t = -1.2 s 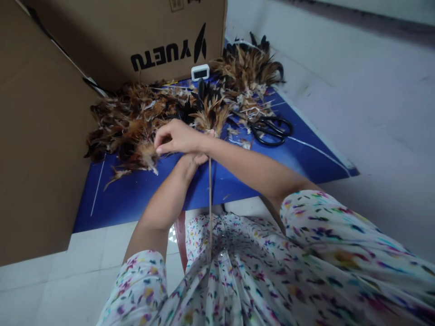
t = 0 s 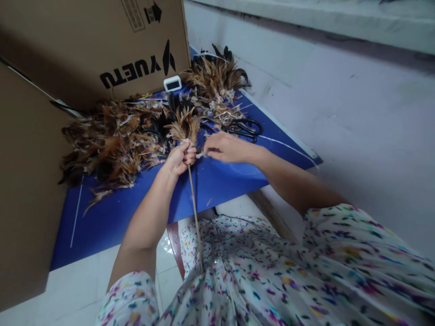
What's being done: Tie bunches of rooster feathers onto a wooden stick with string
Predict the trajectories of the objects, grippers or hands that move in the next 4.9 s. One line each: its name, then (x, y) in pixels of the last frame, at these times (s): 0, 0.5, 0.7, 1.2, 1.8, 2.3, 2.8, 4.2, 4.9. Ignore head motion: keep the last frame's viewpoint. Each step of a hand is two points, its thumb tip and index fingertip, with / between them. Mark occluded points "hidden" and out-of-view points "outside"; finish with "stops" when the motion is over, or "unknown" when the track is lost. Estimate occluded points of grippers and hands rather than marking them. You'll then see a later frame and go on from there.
small brown feather: (200, 155) (186, 138) (185, 136) (183, 135) hidden hidden hidden hidden hidden
small brown feather: hidden hidden hidden hidden hidden (210, 137) (210, 125) (172, 126) (176, 139)
left hand: (189, 140)/(187, 147) (191, 142)/(189, 146) (190, 142)/(191, 143) (190, 142)/(189, 146) (191, 141)/(187, 147) (191, 142)/(187, 146) (191, 142)/(186, 147) (195, 145)/(190, 148) (197, 150)/(192, 151)
right hand: (208, 153)/(205, 155) (192, 138)/(186, 142) (192, 139)/(186, 139) (189, 138)/(186, 137) (209, 130)/(205, 132) (218, 147)/(218, 151) (207, 126)/(206, 122) (190, 136)/(182, 143) (187, 139)/(184, 145)

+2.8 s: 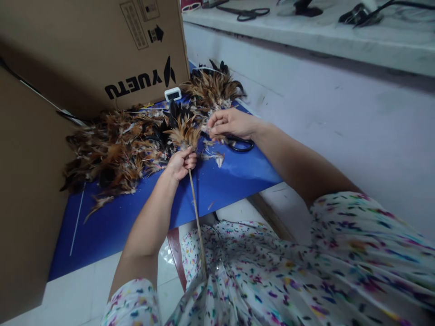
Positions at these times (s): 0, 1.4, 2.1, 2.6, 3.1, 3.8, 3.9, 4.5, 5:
wooden stick with bunch of rooster feathers: (187, 148) (189, 149) (191, 150) (191, 149) (189, 147) (193, 138) (193, 138) (193, 145) (193, 147)
small brown feather: (210, 132) (173, 133) (177, 145) (177, 147) hidden hidden hidden hidden hidden
left hand: (192, 148)/(187, 153) (196, 151)/(191, 154) (197, 156)/(192, 157) (196, 150)/(193, 153) (196, 145)/(190, 153) (205, 145)/(198, 150) (206, 146)/(198, 150) (195, 145)/(199, 149) (203, 151)/(200, 153)
right hand: (207, 133)/(206, 130) (190, 143)/(183, 150) (188, 146)/(185, 152) (187, 148)/(183, 151) (195, 124)/(202, 131) (182, 137)/(182, 139) (184, 136)/(182, 138) (183, 138)/(184, 144) (184, 140)/(183, 149)

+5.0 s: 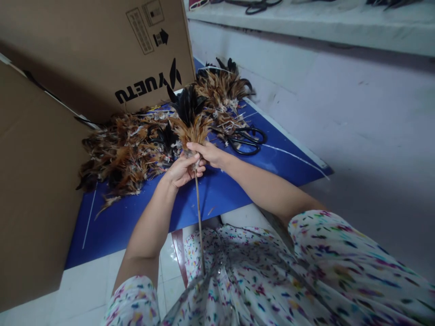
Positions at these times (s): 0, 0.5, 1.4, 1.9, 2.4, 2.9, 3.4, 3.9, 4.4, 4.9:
wooden stick with bunch of rooster feathers: (194, 151) (194, 151) (186, 151) (177, 147) stops
white string: (296, 158) (296, 158) (296, 158) (296, 158) (296, 158) (296, 158) (296, 158) (296, 158) (301, 156) (295, 145)
left hand: (203, 155)/(201, 158) (202, 157)/(197, 159) (198, 152)/(191, 158) (187, 150)/(180, 155) stops
right hand: (185, 145)/(184, 153) (186, 146)/(186, 151) (191, 144)/(188, 145) (203, 140)/(201, 139) (251, 116)/(242, 115) (243, 116)/(237, 115) (240, 129)/(235, 131) (231, 162)/(225, 165) (277, 148)/(275, 151) (267, 130)/(266, 127)

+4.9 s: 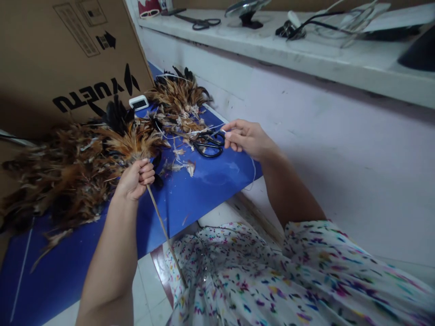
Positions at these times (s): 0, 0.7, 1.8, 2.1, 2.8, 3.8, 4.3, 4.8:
wooden stick with bunch of rooster feathers: (139, 158) (140, 161) (141, 161) (143, 161) (145, 162) (149, 160) (153, 161) (158, 164)
white string: (243, 148) (145, 137) (165, 153) (153, 157) (148, 170) (152, 159) (157, 166) (144, 152)
left hand: (151, 161)/(141, 166) (154, 161)/(145, 167) (152, 161)/(144, 166) (154, 160)/(147, 166) (157, 162)/(157, 162) (163, 162)/(152, 170) (160, 166)/(157, 171) (153, 166)/(155, 166)
right hand: (223, 135)/(222, 132) (171, 130)/(173, 133) (172, 168)/(174, 170) (165, 155)/(162, 159) (159, 160)/(161, 163) (169, 153)/(168, 154) (170, 161)/(171, 162) (158, 156)/(160, 155)

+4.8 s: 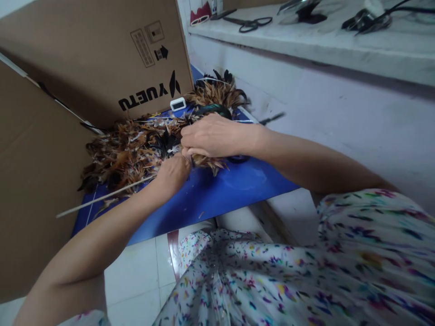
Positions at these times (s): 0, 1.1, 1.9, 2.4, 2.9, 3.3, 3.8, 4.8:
wooden stick with bunch of rooster feathers: (187, 159) (178, 153) (188, 160) (192, 169) (180, 156) (181, 157) (186, 157) (188, 160)
white string: (182, 148) (179, 159) (189, 162) (190, 159) (188, 162) (187, 162) (190, 160) (193, 161)
left hand: (183, 160)/(185, 160) (175, 160)/(175, 153) (186, 162)/(185, 163) (184, 169)/(184, 167) (185, 164)/(180, 171) (189, 164)/(181, 168) (191, 164)/(188, 166) (187, 160)/(191, 161)
right hand: (189, 152)/(190, 151) (183, 164)/(184, 169) (192, 162)/(193, 165) (190, 160)/(193, 157) unknown

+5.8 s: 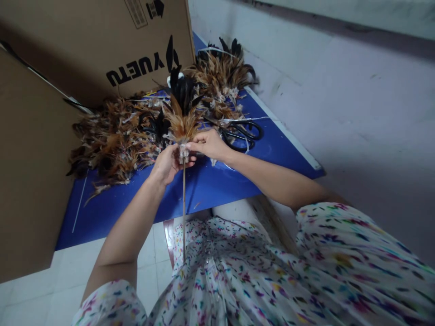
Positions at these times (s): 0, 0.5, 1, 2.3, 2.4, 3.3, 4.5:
wooden stick with bunch of rooster feathers: (184, 145) (184, 144) (187, 142) (192, 133) (193, 133) (195, 127) (193, 131)
white string: (188, 148) (188, 146) (189, 143) (195, 135) (196, 135) (199, 129) (197, 133)
left hand: (181, 146)/(190, 147) (187, 149)/(188, 147) (181, 144)/(184, 143) (193, 138)/(186, 134) (194, 139)/(187, 133) (198, 126)/(190, 128) (196, 135)/(186, 134)
right hand: (186, 145)/(194, 150) (187, 143)/(194, 150) (186, 140)/(199, 146) (192, 130)/(204, 142) (192, 129)/(204, 142) (198, 123)/(205, 132) (197, 129)/(206, 139)

